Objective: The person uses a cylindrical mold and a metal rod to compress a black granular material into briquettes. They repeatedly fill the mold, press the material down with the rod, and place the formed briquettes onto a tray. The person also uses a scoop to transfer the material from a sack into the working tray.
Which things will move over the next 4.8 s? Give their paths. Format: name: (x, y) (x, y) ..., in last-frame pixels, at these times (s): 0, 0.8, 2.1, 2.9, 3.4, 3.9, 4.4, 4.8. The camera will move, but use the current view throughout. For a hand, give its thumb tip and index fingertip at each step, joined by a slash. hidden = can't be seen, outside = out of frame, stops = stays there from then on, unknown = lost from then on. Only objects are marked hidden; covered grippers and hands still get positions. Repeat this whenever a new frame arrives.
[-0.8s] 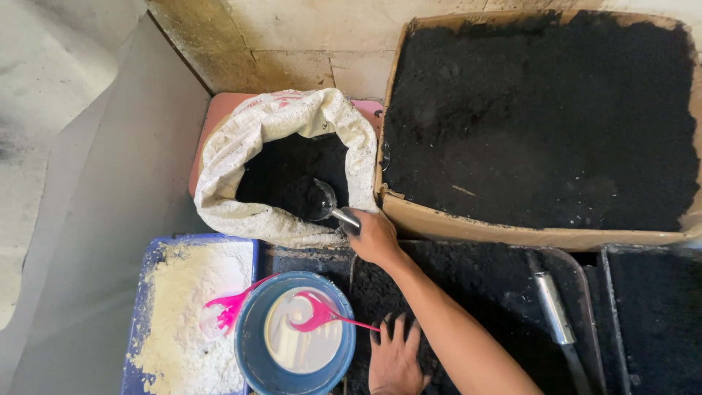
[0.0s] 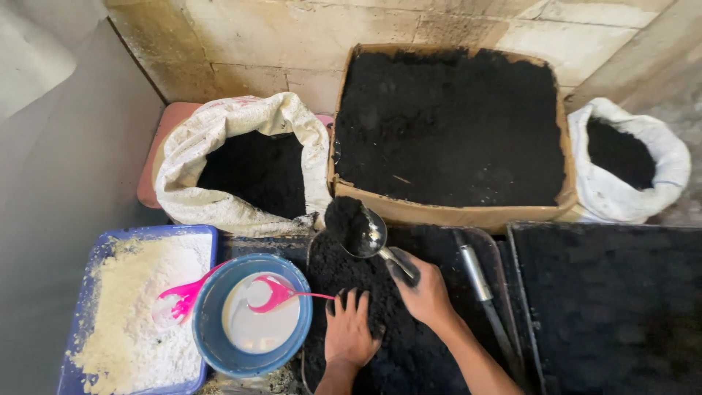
metal scoop: (367, 236) (442, 309) (277, 173) (273, 198) stops
left hand: (382, 328)/(367, 292) (382, 365)/(356, 317) (384, 373)/(360, 316) (375, 366)/(358, 309) (403, 334)/(385, 288) (376, 321)/(371, 299) (378, 316)/(384, 283) (390, 312)/(391, 276)
right hand: (390, 270)/(390, 248) (474, 367)/(475, 333) (301, 200)/(292, 197) (380, 316)/(391, 270) (392, 353)/(403, 295) (413, 318)/(418, 293) (428, 298)/(430, 287) (435, 312)/(426, 291)

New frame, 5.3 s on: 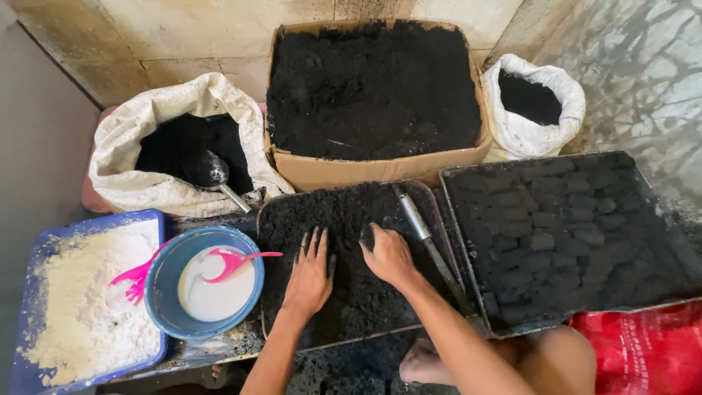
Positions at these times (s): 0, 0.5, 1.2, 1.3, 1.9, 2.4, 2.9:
left hand: (332, 260)/(327, 231) (335, 296)/(343, 242) (335, 277)/(331, 244) (340, 268)/(335, 237) (340, 249)/(335, 234) (327, 246)/(334, 219) (332, 252)/(337, 213)
right hand: (367, 240)/(369, 237) (353, 298)/(354, 252) (370, 252)/(375, 240) (375, 250)/(381, 235) (384, 243)/(384, 219) (391, 237)/(386, 226) (377, 246)/(378, 206)

